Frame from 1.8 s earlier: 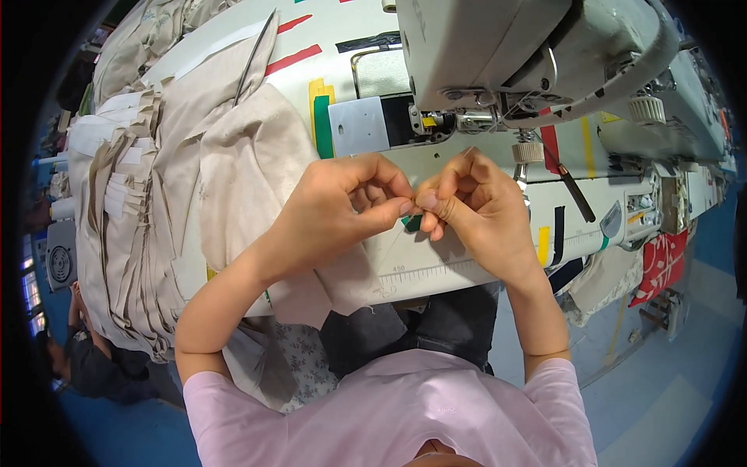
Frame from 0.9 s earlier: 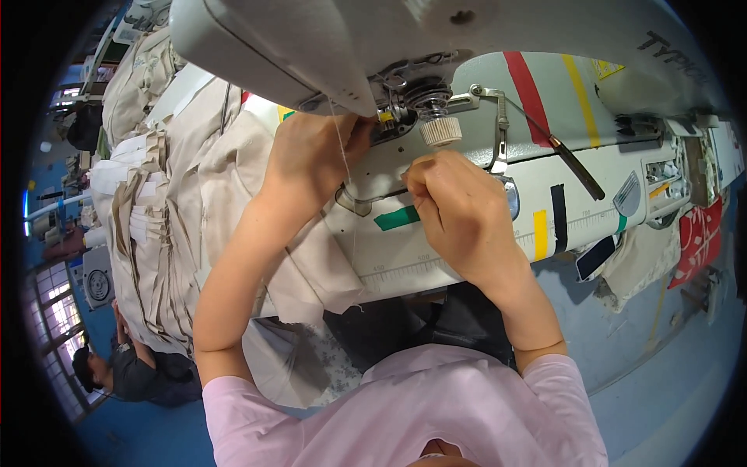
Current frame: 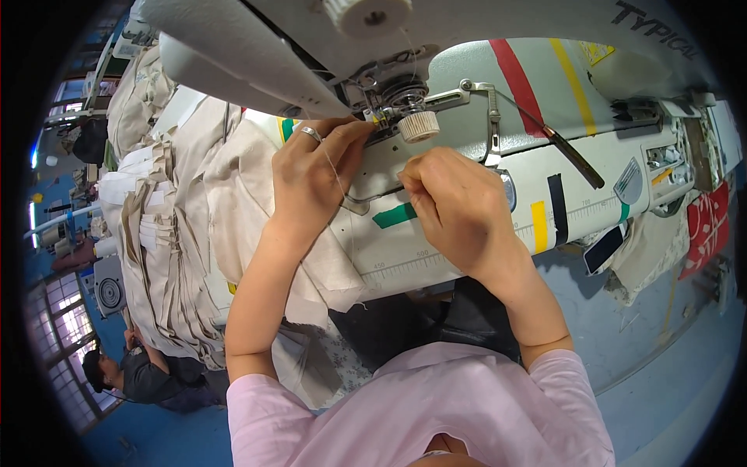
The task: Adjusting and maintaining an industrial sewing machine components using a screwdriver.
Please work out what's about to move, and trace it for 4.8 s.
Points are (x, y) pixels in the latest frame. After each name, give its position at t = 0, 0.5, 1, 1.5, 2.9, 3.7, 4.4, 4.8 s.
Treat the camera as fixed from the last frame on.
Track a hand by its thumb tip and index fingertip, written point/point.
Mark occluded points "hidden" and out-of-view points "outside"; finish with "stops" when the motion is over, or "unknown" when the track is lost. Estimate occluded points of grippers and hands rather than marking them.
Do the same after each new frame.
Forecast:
left hand: (355, 144)/(363, 126) (364, 135)/(359, 120) (363, 131)/(361, 120) (360, 133)/(355, 118) (340, 115)/(334, 109) (340, 119)/(337, 114) (362, 128)/(355, 118) (361, 130)/(354, 120)
right hand: (416, 186)/(423, 183) (419, 185)/(425, 186) (419, 184)/(425, 183) (419, 184)/(423, 184) (505, 264)/(508, 262) (539, 260)/(543, 252) (502, 250)/(508, 240) (502, 250)/(507, 240)

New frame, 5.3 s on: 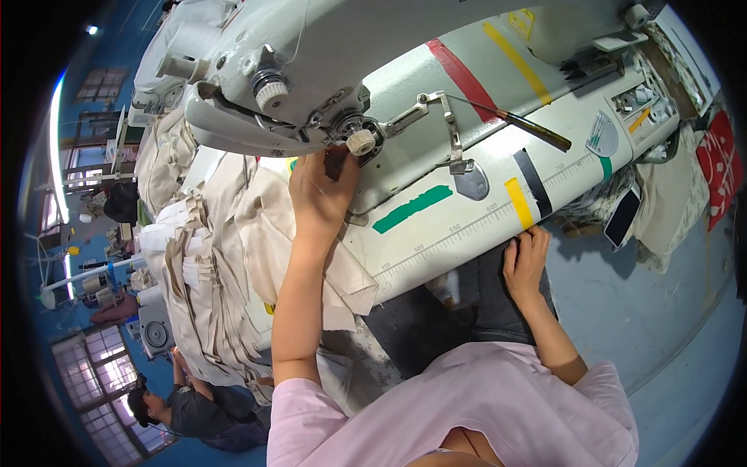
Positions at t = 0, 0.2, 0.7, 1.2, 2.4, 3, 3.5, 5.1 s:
long yellow-handled screwdriver: (246, 181) (246, 181) (246, 181) (251, 231) (160, 296) (197, 152) (206, 145) (136, 109)
left hand: (351, 154)/(345, 148) (352, 155)/(346, 149) (352, 162)/(348, 154) (281, 296)/(262, 288) (244, 235)/(201, 222) (340, 150)/(342, 137) (349, 141)/(345, 131) (346, 142)/(338, 135)

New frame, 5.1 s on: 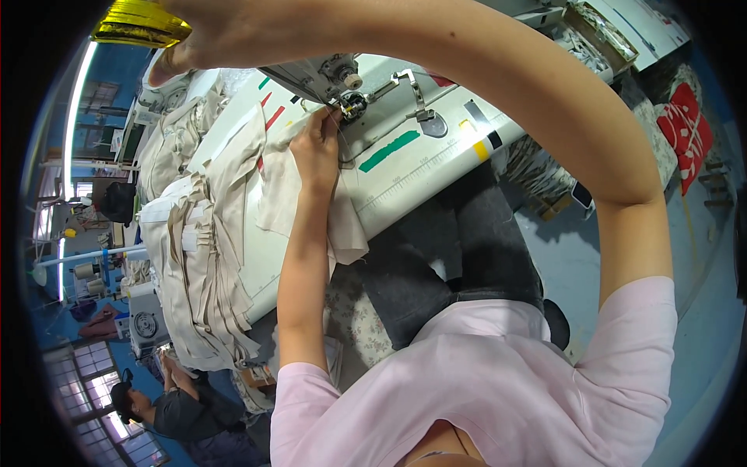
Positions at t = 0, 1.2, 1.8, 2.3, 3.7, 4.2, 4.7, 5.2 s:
long yellow-handled screwdriver: (216, 41) (236, 44) (237, 51) (237, 55) (235, 48) (241, 49) (232, 54) (234, 57)
right hand: (162, 76)/(178, 39) (247, 41)/(250, 53) (227, 60)/(246, 49) (224, 68)/(248, 58) (228, 53)/(245, 60) (227, 57)/(245, 53) (217, 65)/(239, 61) (219, 66)/(239, 61)

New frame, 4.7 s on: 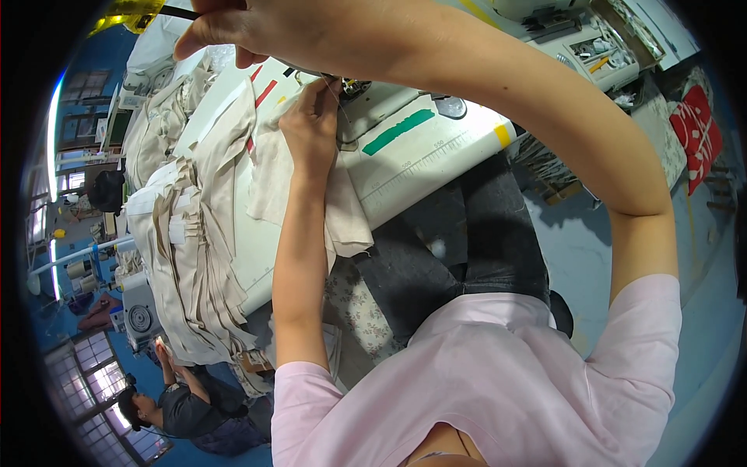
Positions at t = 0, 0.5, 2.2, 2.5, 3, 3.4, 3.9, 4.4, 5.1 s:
long yellow-handled screwdriver: (204, 19) (207, 22) (211, 19) (211, 13) (205, 14) (201, 16) (286, 64) (287, 58) (178, 59)
right hand: (185, 35)/(214, 26) (188, 36)/(214, 27) (208, 29)/(228, 25) (204, 32)/(224, 27) (193, 26)/(210, 21) (190, 29)/(217, 15) (193, 32)/(221, 25) (189, 34)/(220, 31) (173, 89)/(189, 66)

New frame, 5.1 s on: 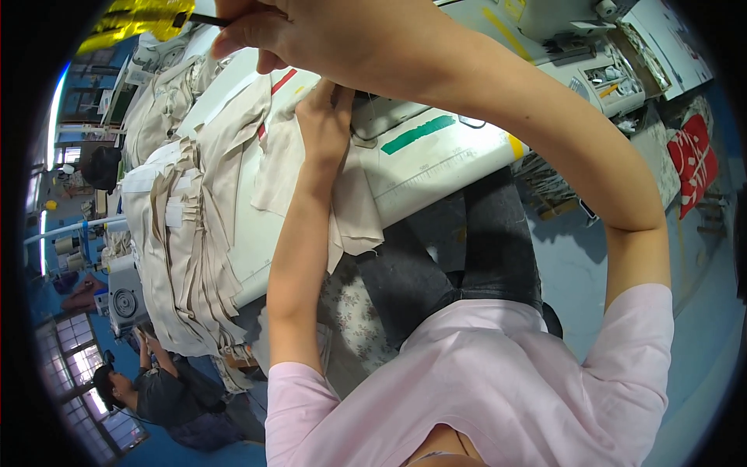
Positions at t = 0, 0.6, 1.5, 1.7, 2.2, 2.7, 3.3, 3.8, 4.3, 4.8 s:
long yellow-handled screwdriver: (222, 22) (209, 37) (240, 89) (240, 92) (229, 102) (250, 86) (272, 83) (274, 31) (276, 12) (82, 203)
left hand: (350, 84)/(346, 79) (353, 81)/(353, 74) (360, 79)/(356, 73) (361, 77)/(359, 72) (362, 78)/(359, 74) (360, 77)/(357, 74) (358, 78)/(355, 77) (361, 77)/(359, 74) (365, 78)/(359, 80) (351, 71)/(353, 65)
right hand: (212, 52)/(232, 32) (216, 35)/(248, 21) (228, 29)/(247, 17) (230, 22)/(248, 11) (228, 33)/(254, 14) (232, 33)/(250, 22) (248, 18)/(252, 17) (258, 20)/(259, 21) unknown

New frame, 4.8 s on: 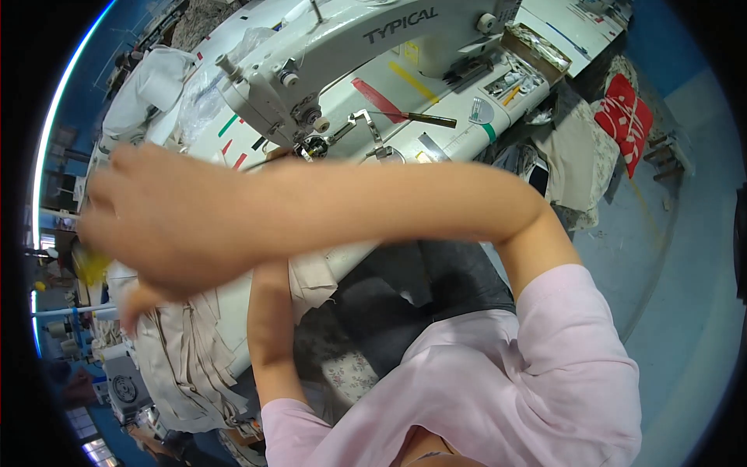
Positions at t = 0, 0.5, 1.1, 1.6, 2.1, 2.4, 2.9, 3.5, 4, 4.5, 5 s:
long yellow-handled screwdriver: (96, 259) (272, 290) (252, 256) stops
half-round metal needle plate: (481, 111) (481, 111) (487, 110) (473, 139) (458, 213) (460, 225) (438, 244) (413, 256) (387, 250) (280, 176) (321, 180)
beige fabric piece: (310, 280) (310, 280) (232, 246) (227, 239) stops
left hand: (292, 144)/(293, 138) (262, 177)/(259, 170) (221, 178)/(223, 166) (377, 220)/(374, 206) (449, 223)/(457, 204) (455, 236)/(456, 218) (332, 276)/(351, 276) (394, 271)/(396, 263) (382, 260)/(374, 250) (267, 178)/(272, 183) (316, 188)/(322, 189)
right hand: (130, 304)/(112, 232) (487, 411)/(488, 387) (502, 143)/(493, 122) (489, 156)/(483, 140) (477, 229)/(484, 212) (471, 226)/(473, 193) (458, 243)/(451, 224) (434, 242)/(421, 219) (408, 262)/(397, 220) (401, 177)/(396, 176) (348, 182)/(340, 177)

